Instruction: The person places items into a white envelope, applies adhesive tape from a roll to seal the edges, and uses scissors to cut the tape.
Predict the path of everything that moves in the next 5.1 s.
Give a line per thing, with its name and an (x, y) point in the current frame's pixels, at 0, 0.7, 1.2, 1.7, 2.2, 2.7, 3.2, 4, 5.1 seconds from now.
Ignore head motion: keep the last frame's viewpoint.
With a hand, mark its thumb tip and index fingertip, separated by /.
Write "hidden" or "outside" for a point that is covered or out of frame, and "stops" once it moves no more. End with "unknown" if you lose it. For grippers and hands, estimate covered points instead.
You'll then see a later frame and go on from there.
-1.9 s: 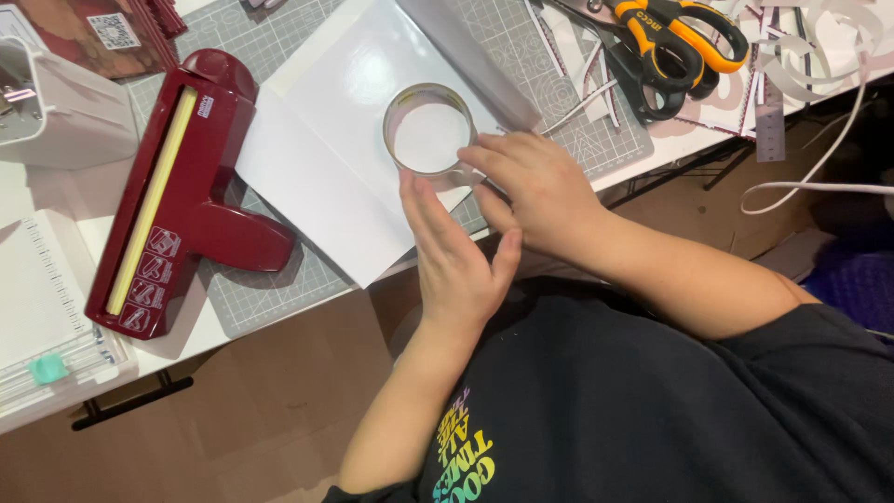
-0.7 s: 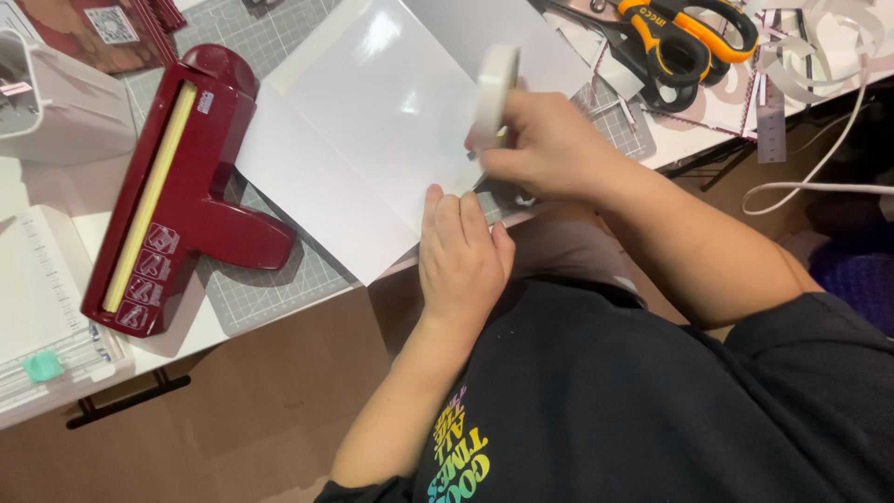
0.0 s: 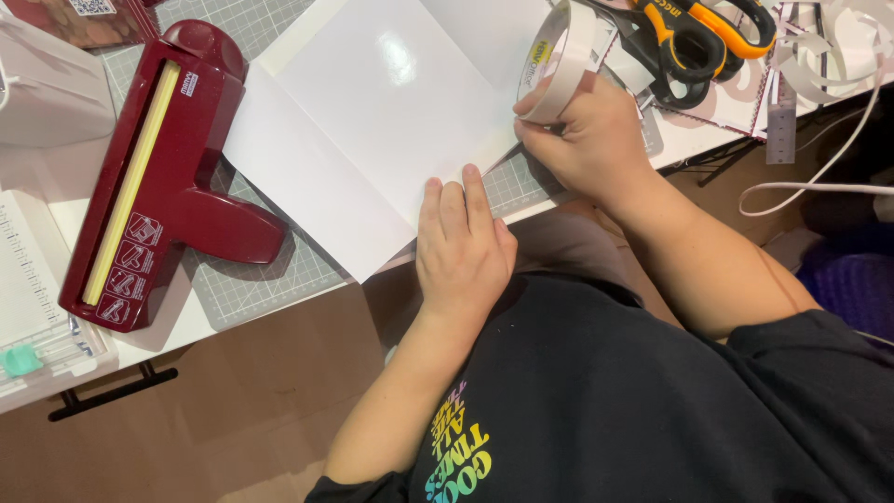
white folded paper envelope: (384, 109) (388, 96) (404, 113) (419, 95) (428, 78) (428, 78) (428, 78) (412, 75) (430, 59)
wider white tape roll: (556, 63) (552, 57) (484, 103) (484, 103) (487, 116) (481, 118) (451, 123) (439, 126) outside
orange and black scissors: (673, 14) (673, 14) (673, 14) (661, 10) (677, 205) (617, 216) (613, 209) (699, 56) (698, 32)
left hand: (492, 216)/(469, 170) (550, 198)/(500, 142) (471, 254)/(423, 219) (457, 156)/(462, 133) (473, 157)/(490, 180) (488, 155)/(487, 165) (486, 155)/(478, 167) (485, 163)/(524, 112) (604, 84)/outside
right hand: (523, 123)/(520, 112) (527, 119)/(524, 97) (573, 93)/(578, 44) (707, 46)/outside (702, 253)/(629, 203) (646, 218)/(589, 230) (649, 204)/(590, 225) (703, 115)/(718, 39) outside

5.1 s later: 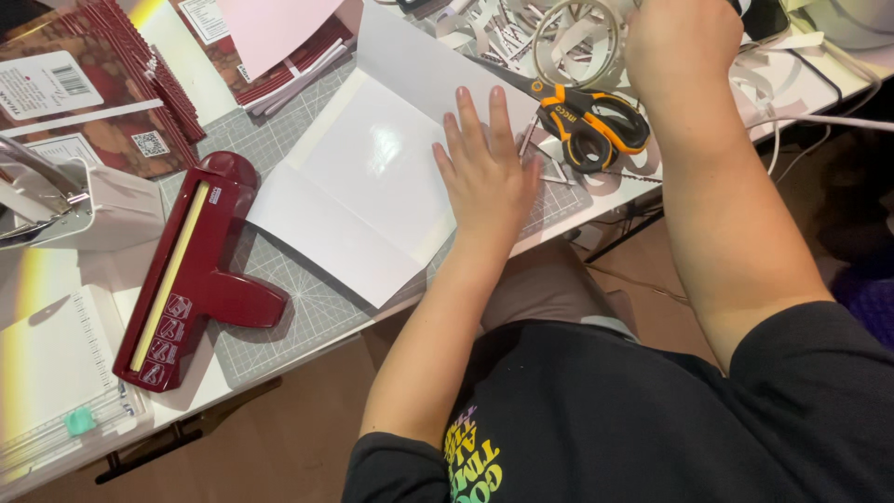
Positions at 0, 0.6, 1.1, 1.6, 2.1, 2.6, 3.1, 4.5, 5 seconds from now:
white folded paper envelope: (388, 156) (397, 174) (379, 183) (372, 173) (348, 172) (341, 172) (341, 172) (364, 178) (362, 187)
narrow white tape roll: hidden hidden hidden hidden (472, 154) (419, 209) (464, 194) (448, 180) (441, 217)
left hand: (533, 156)/(497, 94) (511, 210)/(521, 193) (437, 290)/(422, 279) (413, 266)/(417, 256) (420, 294)/(402, 245) (380, 238)/(374, 220) (414, 239)/(399, 230) (414, 291)/(396, 253) (395, 304)/(397, 286)
right hand: (637, 8)/outside (602, 25)/(610, 16) unknown

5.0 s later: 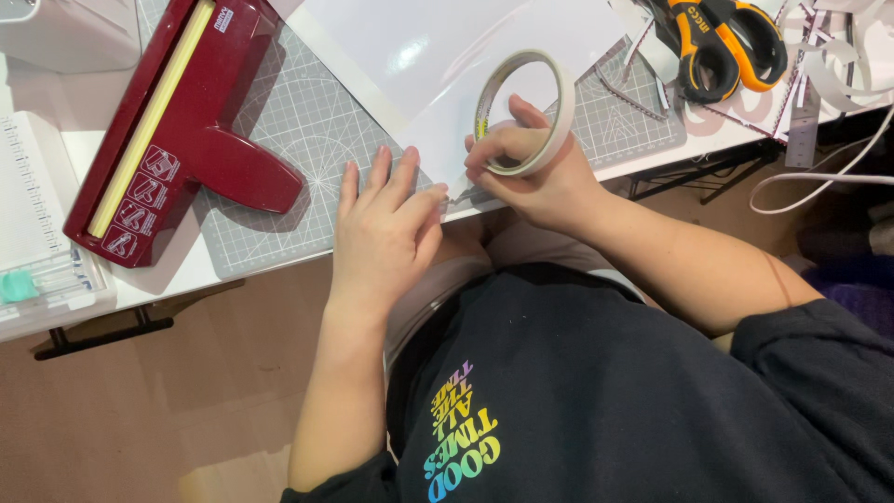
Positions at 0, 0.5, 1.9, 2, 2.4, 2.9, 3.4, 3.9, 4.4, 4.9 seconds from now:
white folded paper envelope: (433, 49) (436, 53) (439, 37) (444, 36) (443, 35) (445, 28) (437, 29) (441, 36) (440, 29) (442, 25)
narrow white tape roll: (524, 113) (520, 115) (599, 47) (595, 49) (586, 54) (584, 58) (548, 74) (538, 108) (572, 79) (573, 91)
left hand: (437, 211)/(443, 191) (426, 189)/(425, 188) (456, 194)/(430, 145) (457, 193)/(430, 146) (457, 192)/(438, 144) (533, 191)/(497, 141) (469, 244)/(422, 197) (516, 208)/(466, 155) (528, 184)/(481, 134) (529, 186)/(481, 136)
right hand: (470, 175)/(469, 167) (468, 176)/(467, 170) (524, 112)/(538, 72) (523, 114)/(538, 73) (523, 119)/(536, 72) (524, 121)/(538, 79) (491, 134)/(499, 107) (485, 171)/(481, 130) (577, 134)/(562, 96) (625, 96)/(620, 87)

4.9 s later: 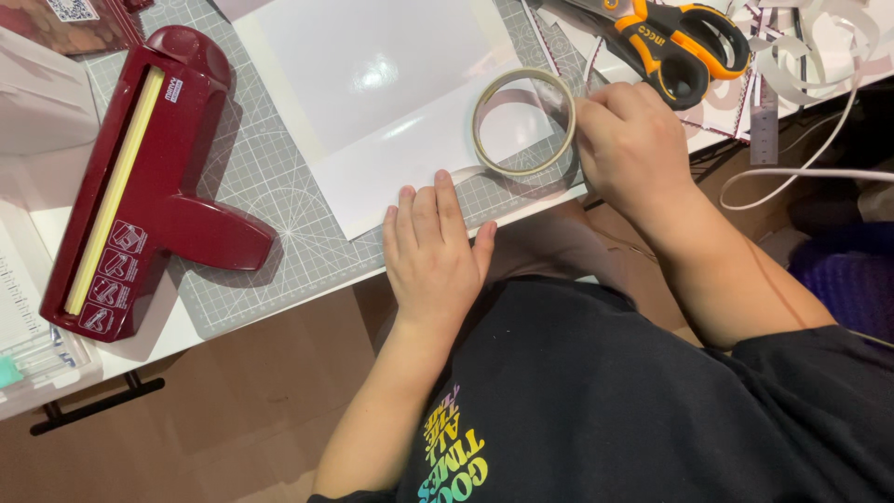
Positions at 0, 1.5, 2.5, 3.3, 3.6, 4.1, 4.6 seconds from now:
white folded paper envelope: (384, 77) (384, 82) (391, 70) (381, 63) (387, 58) stops
narrow white tape roll: (524, 123) (598, 80) (583, 75) (489, 134) (489, 134) (516, 109) (514, 108)
orange and black scissors: (659, 34) (659, 34) (659, 34) (650, 30) (647, 32) (668, 212) (631, 243)
left hand: (493, 219)/(440, 175) (490, 218)/(442, 174) (560, 202)/(522, 139) (410, 256)/(365, 227) (455, 206)/(433, 169) (478, 150)/(497, 161) (499, 145)/(502, 160)
right hand: (579, 118)/(573, 109) (540, 125)/(544, 114) (537, 127)/(543, 111) (651, 80)/(649, 26) (694, 58)/outside (686, 252)/(626, 216) (653, 258)/(606, 266)

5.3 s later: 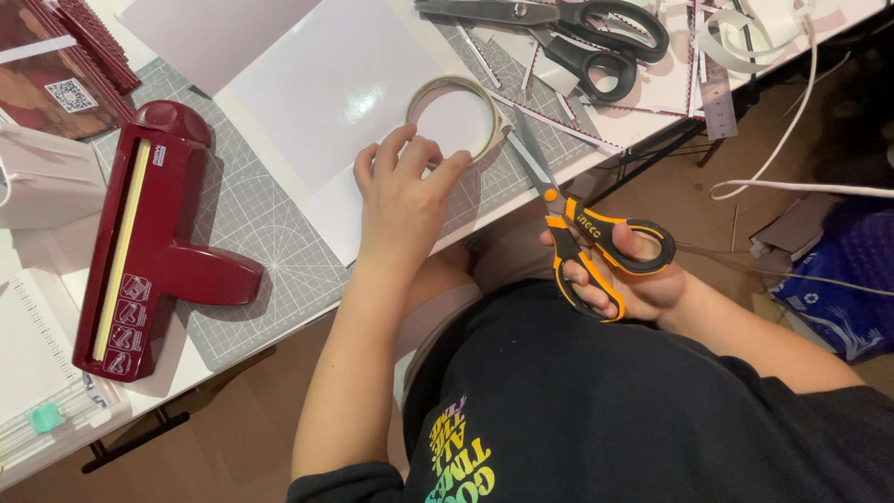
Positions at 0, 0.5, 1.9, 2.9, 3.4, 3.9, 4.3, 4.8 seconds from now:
white folded paper envelope: (335, 98) (335, 98) (341, 93) (332, 99) (315, 101) (294, 145) (287, 130) (292, 141)
narrow white tape roll: (453, 122) (454, 116) (418, 129) (383, 199) (472, 5) stops
orange and black scissors: (573, 221) (578, 219) (658, 149) (581, 19) (574, 22) (565, 26) stops
left hand: (441, 160)/(459, 162) (446, 154)/(465, 162) (448, 174)/(488, 141) (436, 215)/(441, 180) (423, 214)/(397, 160) (276, 213)/(299, 225) (313, 269)/(211, 277) (388, 236)/(380, 212)
right hand: (624, 221)/(559, 227) (633, 215)/(567, 217) (694, 184)/(625, 161) (596, 46)/outside (527, 24)/(536, 35) (497, 204)/(455, 103) (402, 212)/(397, 209) (398, 219)/(386, 213)

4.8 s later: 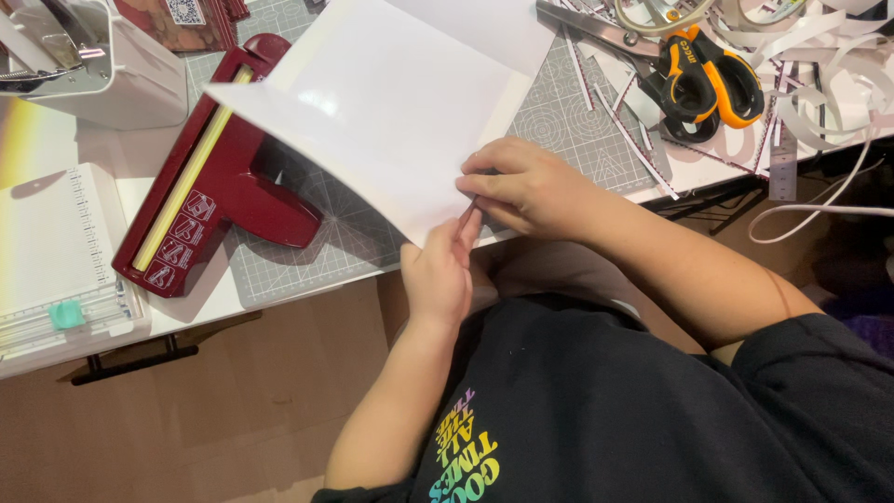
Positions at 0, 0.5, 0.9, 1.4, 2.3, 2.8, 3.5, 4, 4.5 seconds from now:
white folded paper envelope: (398, 98) (385, 111) (387, 107) (395, 109) (414, 129) (422, 137) (436, 117) (453, 114) (428, 115)
white tape backing strip: hidden hidden (496, 161) (495, 157) (565, 97) (641, 31) stops
left hand: (457, 211)/(451, 188) (440, 233)/(434, 199) (457, 239)/(445, 211) (470, 238)/(454, 214) (426, 258)/(421, 223) (378, 262)/(328, 232) (385, 227)/(345, 210) (386, 214)/(357, 181) (379, 212)/(354, 172)
right hand: (476, 197)/(467, 188) (488, 212)/(482, 207) (484, 209)/(490, 204) (496, 199)/(491, 201) unknown

